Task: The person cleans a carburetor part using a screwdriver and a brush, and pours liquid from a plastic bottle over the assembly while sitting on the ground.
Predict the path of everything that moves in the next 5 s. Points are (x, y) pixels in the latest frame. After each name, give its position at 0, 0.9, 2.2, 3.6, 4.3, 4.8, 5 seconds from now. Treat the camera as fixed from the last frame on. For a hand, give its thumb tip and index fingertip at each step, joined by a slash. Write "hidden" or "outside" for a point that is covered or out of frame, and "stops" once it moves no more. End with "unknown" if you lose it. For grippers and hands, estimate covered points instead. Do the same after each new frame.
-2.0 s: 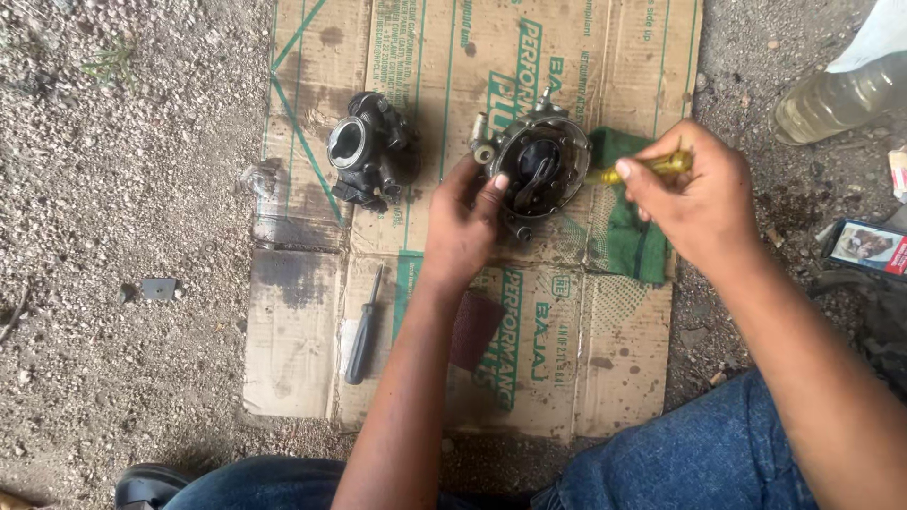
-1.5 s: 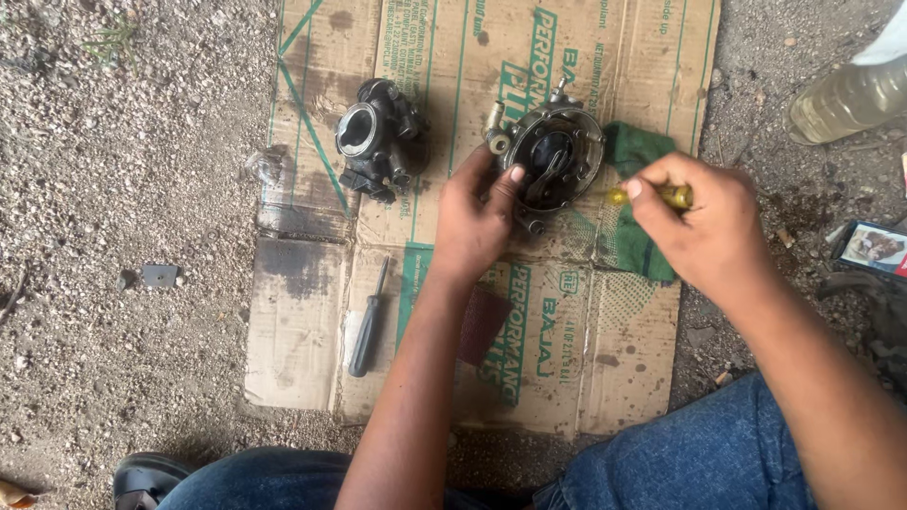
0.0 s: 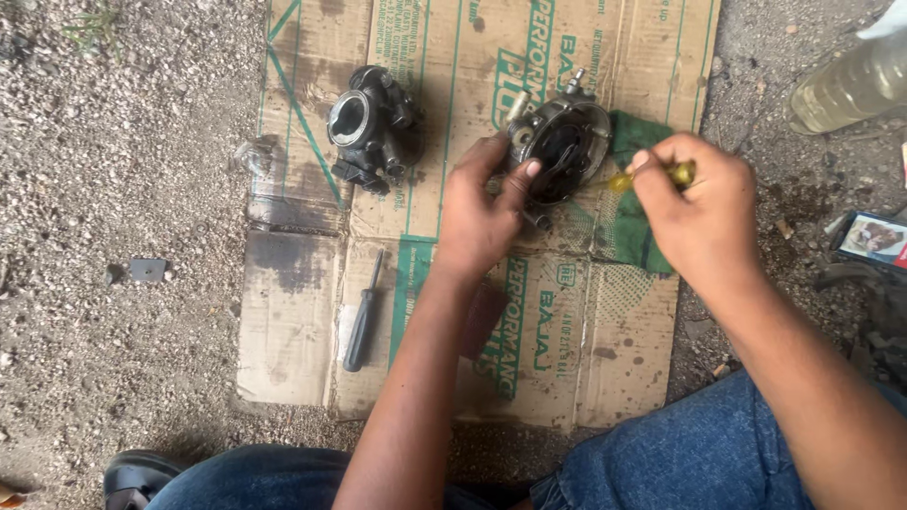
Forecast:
yellow-handled screwdriver: (635, 180) (636, 173) (631, 174) (638, 163) (618, 181) (647, 179) (650, 168)
right hand: (641, 158)/(643, 179) (637, 157)/(640, 176) (635, 156)/(638, 181) (641, 142)/(643, 167) (609, 170)/(622, 188) (649, 165)/(656, 185) (649, 157)/(653, 175)

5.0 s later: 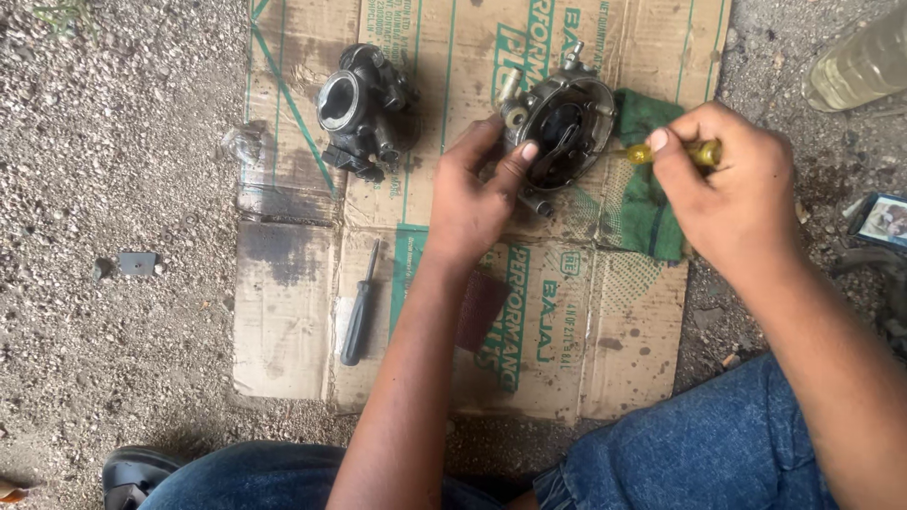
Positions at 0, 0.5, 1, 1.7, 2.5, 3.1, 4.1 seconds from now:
yellow-handled screwdriver: (655, 153) (654, 162) (648, 167) (653, 152) (648, 143) (677, 131) (675, 124)
right hand: (653, 142)/(657, 161) (656, 145)/(657, 173) (656, 144)/(662, 172) (659, 131)/(662, 155) (653, 126)/(663, 156) (690, 101)/(687, 131) (692, 95)/(692, 120)

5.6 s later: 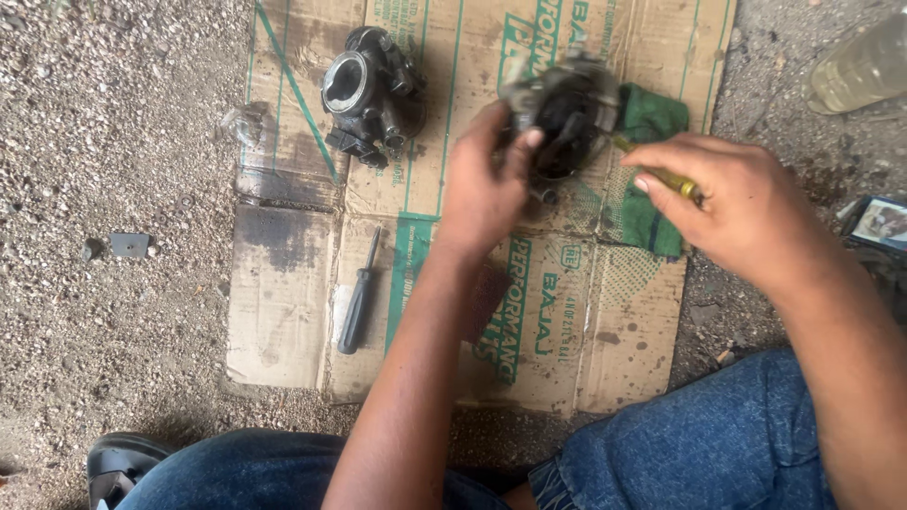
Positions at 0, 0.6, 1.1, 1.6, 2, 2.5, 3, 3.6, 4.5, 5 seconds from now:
yellow-handled screwdriver: (646, 163) (678, 140) (648, 155) (642, 148) (686, 140) (658, 146) (635, 170) (686, 145) (668, 148) (662, 151)
left hand: (535, 137)/(514, 105) (520, 134)/(502, 109) (524, 142)/(512, 116) (517, 134)/(494, 112) (519, 131)/(505, 109) stops
right hand: (635, 183)/(629, 169) (680, 129)/(677, 134) (639, 147)/(658, 158) (636, 156)/(650, 157) (694, 123)/(698, 141) (658, 132)/(676, 151) (614, 168)/(628, 172) (691, 126)/(694, 150) (672, 120)/(677, 151) (663, 117)/(665, 148)

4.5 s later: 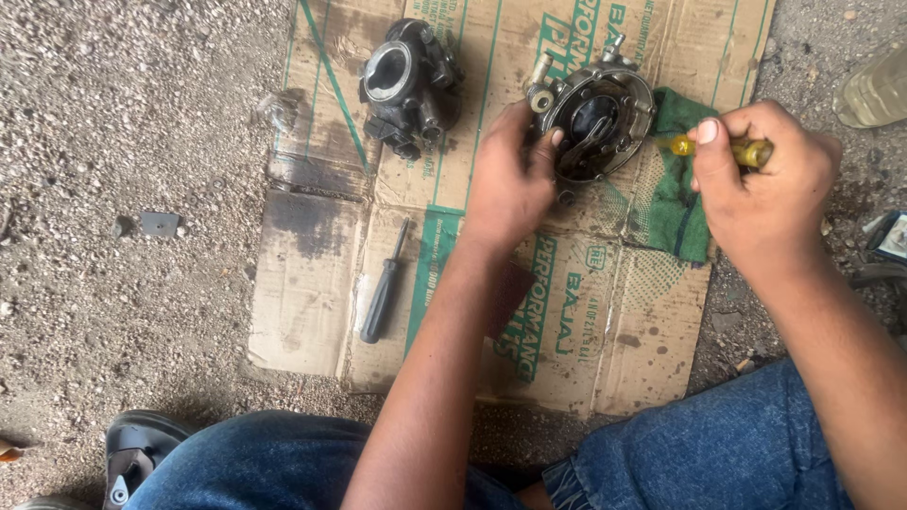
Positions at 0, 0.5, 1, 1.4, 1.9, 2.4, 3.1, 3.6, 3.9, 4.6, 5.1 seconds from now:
round metal carburetor bowl: (595, 122) (595, 123) (595, 120) (596, 119) (596, 122) (598, 119) (594, 117) (599, 126) (578, 110) (588, 120) (590, 50)
yellow-handled screwdriver: (700, 147) (694, 151) (675, 155) (649, 178) (662, 168) (697, 151) (619, 200) (688, 155) (701, 125) (689, 155) (789, 95)
left hand: (556, 134)/(539, 104) (556, 132)/(539, 105) (554, 135)/(544, 109) (556, 133)/(543, 102) (559, 134)/(538, 107) (562, 136)/(549, 107) (558, 129)/(545, 104) (554, 138)/(555, 112) (548, 144)/(533, 110) (569, 161)/(555, 110) (562, 93)/(534, 92)
right hand: (707, 120)/(709, 151) (698, 116)/(697, 148) (675, 141)/(676, 165) (652, 157)/(652, 184) (666, 151)/(662, 175) (704, 129)/(691, 147) (625, 186)/(618, 199) (702, 133)/(686, 150) (718, 107)/(700, 122) (677, 155)/(691, 159) (799, 84)/(811, 103)

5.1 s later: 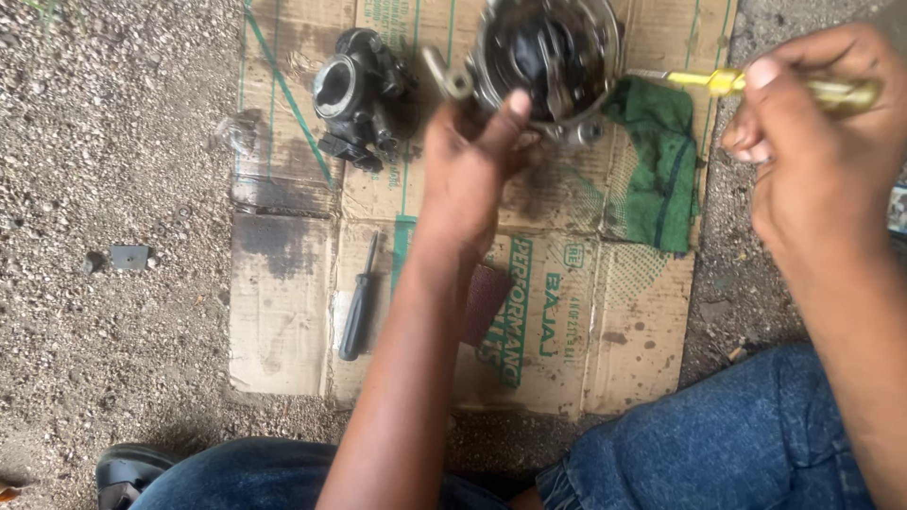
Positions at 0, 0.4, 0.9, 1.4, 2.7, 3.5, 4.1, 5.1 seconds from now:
round metal carburetor bowl: (546, 54) (550, 65) (564, 116) (562, 118) (563, 116) (538, 134) (543, 148) (564, 124)
yellow-handled screwdriver: (751, 84) (759, 91) (660, 145) (636, 165) (623, 164) (647, 150) (666, 145) (666, 142)
left hand: (520, 101)/(498, 100) (532, 129)/(490, 90) (535, 171)/(522, 110) (546, 169)/(531, 109) (545, 170)/(526, 111) (522, 135)/(508, 119) (526, 139)/(514, 136) (530, 171)/(485, 108)
right hand: (760, 71)/(774, 91) (776, 75)/(785, 101) (649, 140)/(640, 136) (621, 175)/(614, 162) (610, 169)/(602, 160) (638, 150)/(628, 135) (656, 141)/(646, 129) (659, 136)/(649, 130)

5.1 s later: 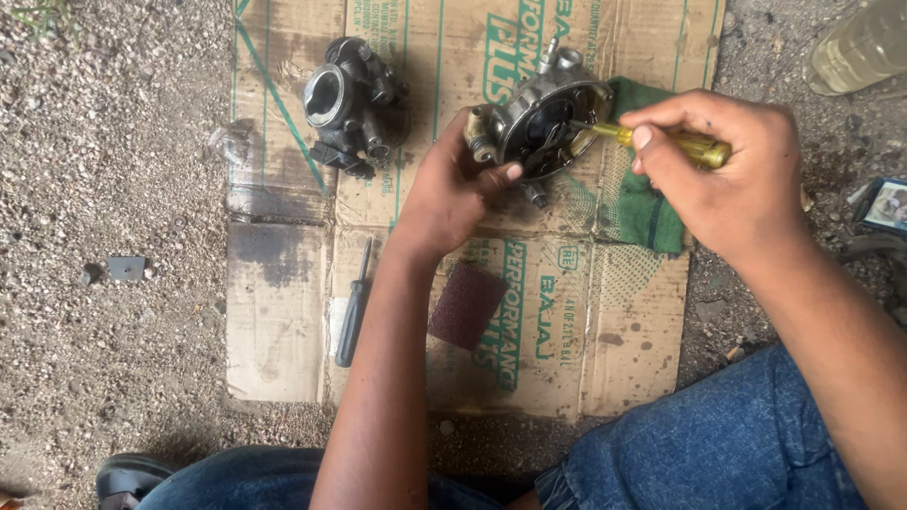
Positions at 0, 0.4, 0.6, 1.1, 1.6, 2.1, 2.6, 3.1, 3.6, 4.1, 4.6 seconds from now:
round metal carburetor bowl: (548, 125) (541, 121) (540, 120) (542, 118) (548, 115) (545, 113) (543, 112) (536, 113) (506, 92) (526, 101) (495, 102)
yellow-handled screwdriver: (648, 140) (635, 155) (625, 163) (621, 158) (607, 171) (621, 172) (587, 197) (574, 197) (569, 180) (561, 183) (570, 179)
left hand: (515, 172)/(470, 110) (515, 171)/(497, 116) (515, 173)/(499, 119) (521, 173)/(499, 117) (525, 174)/(501, 117) (530, 181)/(507, 124) (532, 175)/(509, 121) (543, 185)/(517, 142) (505, 148)/(486, 121) (511, 162)/(494, 84) (484, 153)/(470, 113)
right hand: (640, 134)/(631, 128) (626, 149)/(616, 142) (612, 163)/(606, 158) (612, 156)/(603, 155) (596, 166)/(591, 172) (614, 170)/(607, 166) (579, 197)/(582, 186) (572, 191)/(576, 183) (553, 187)/(552, 173) (552, 185)/(558, 181) (560, 183)/(561, 173)

